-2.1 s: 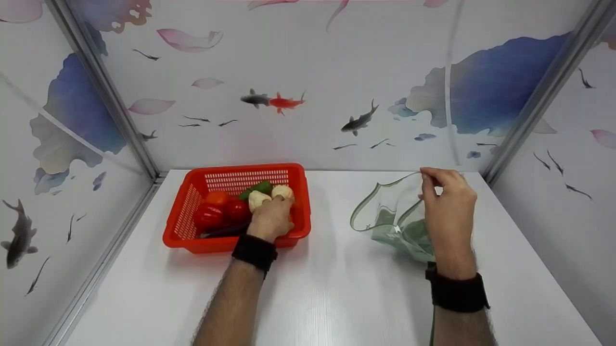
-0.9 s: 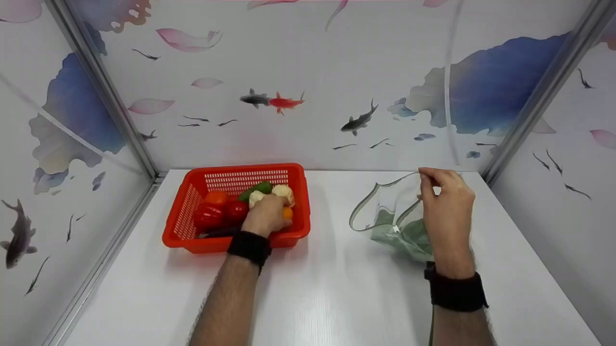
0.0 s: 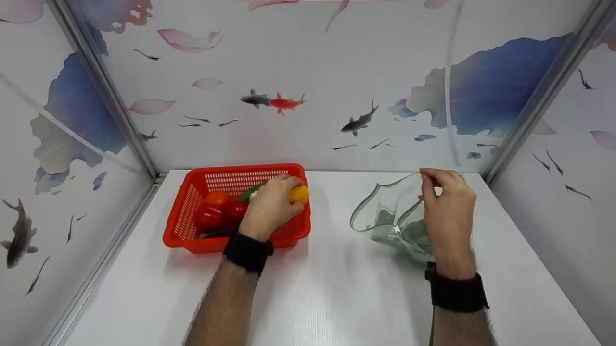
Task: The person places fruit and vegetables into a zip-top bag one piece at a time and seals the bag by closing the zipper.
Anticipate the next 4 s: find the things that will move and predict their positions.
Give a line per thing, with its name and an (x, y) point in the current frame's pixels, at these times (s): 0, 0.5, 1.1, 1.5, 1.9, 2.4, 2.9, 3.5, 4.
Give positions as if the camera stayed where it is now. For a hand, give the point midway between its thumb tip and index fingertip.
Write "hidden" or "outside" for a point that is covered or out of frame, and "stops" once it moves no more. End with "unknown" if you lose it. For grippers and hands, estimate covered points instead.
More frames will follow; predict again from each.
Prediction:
yellow-orange mango: (298, 195) (330, 195) (365, 211) (374, 217) (374, 220) (418, 234) stops
dark purple eggplant: (220, 233) (220, 233) (220, 233) (220, 233) (220, 233) (220, 233) (220, 233) (220, 233) (251, 223)
left hand: (308, 197) (339, 197) (373, 212) (382, 218) (382, 221) (371, 217) (324, 211) (283, 218) (260, 226)

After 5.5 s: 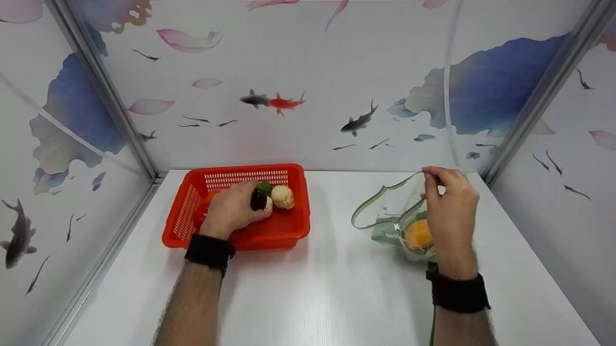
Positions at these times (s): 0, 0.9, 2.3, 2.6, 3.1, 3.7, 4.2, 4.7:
dark purple eggplant: (258, 199) (265, 191) (351, 208) (358, 211) (369, 213) (377, 227) (382, 237) (382, 237)
left hand: (270, 202) (266, 195) (340, 210) (348, 211) (375, 217) (379, 221) (363, 208) (332, 202)

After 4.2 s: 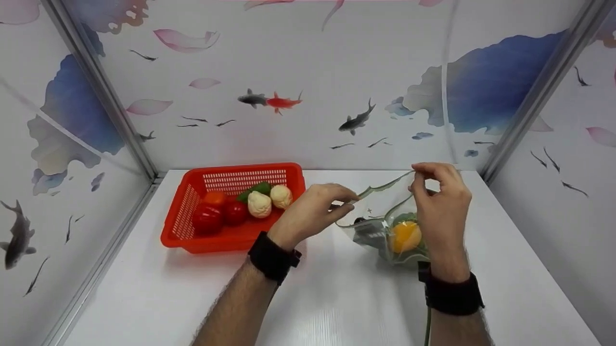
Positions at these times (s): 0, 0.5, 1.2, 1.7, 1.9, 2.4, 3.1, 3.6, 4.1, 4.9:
cream-white cauliflower: (259, 205) (259, 205) (259, 205) (266, 203) (266, 206) (268, 222) (279, 201) (295, 195) (319, 196) (366, 208)
left hand: (360, 206) (329, 200) (281, 199) (276, 205) (277, 209) (276, 222) (289, 202) (306, 196) (329, 197) (373, 209)

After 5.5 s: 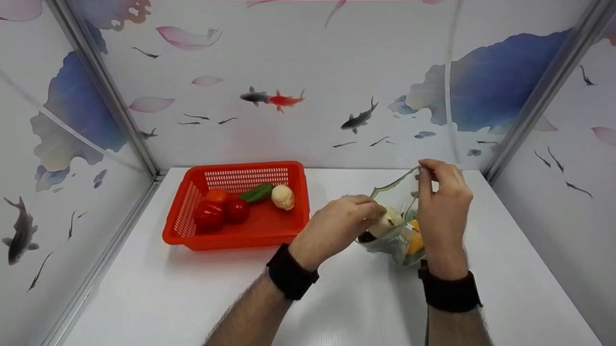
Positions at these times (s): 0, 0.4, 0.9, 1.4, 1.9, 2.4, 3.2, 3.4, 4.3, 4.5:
cream-white cauliflower: (386, 221) (391, 222) (376, 230) stops
red bell pepper: (209, 216) (209, 216) (209, 216) (209, 216) (209, 216) (213, 215) (219, 213) (221, 215) (217, 202) (219, 199)
left hand: (385, 222) (386, 227) (367, 218) (317, 213) (275, 209) (238, 209) (229, 213) (228, 217) (224, 204) (226, 199)

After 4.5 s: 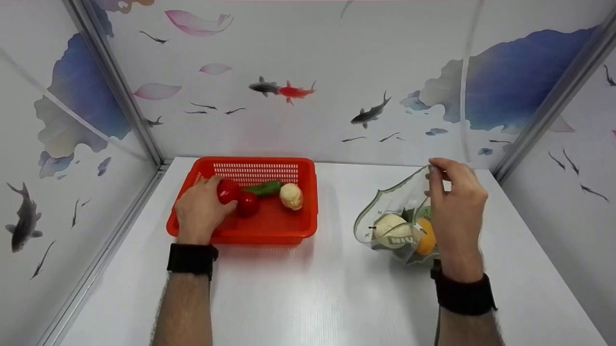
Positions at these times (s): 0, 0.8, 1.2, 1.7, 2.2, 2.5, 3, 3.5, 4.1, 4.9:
clear zip-top bag with green trim: (405, 213) (405, 214) (405, 214) (405, 214) (405, 215) (405, 214) (411, 214) (420, 218) (420, 216) (410, 218)
red bell pepper: (227, 191) (248, 186) (269, 186) (298, 191) (330, 201) (352, 204) (390, 212) (409, 219) (414, 213) (396, 231)
left hand: (233, 191) (259, 185) (280, 185) (306, 194) (332, 205) (354, 209) (391, 217) (409, 223) (411, 218) (350, 195)

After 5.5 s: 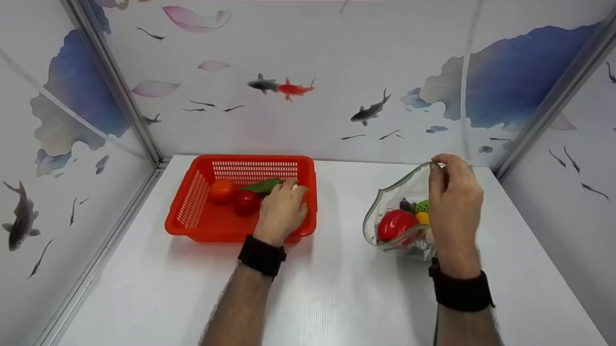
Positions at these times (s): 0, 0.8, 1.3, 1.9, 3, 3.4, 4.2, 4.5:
cream-white cauliflower: (292, 189) (288, 191) (289, 194) hidden (286, 205) (302, 194) (342, 193) (365, 203)
left hand: (311, 198) (306, 201) (301, 202) (300, 206) (294, 203) (309, 195) (347, 199) (368, 208)

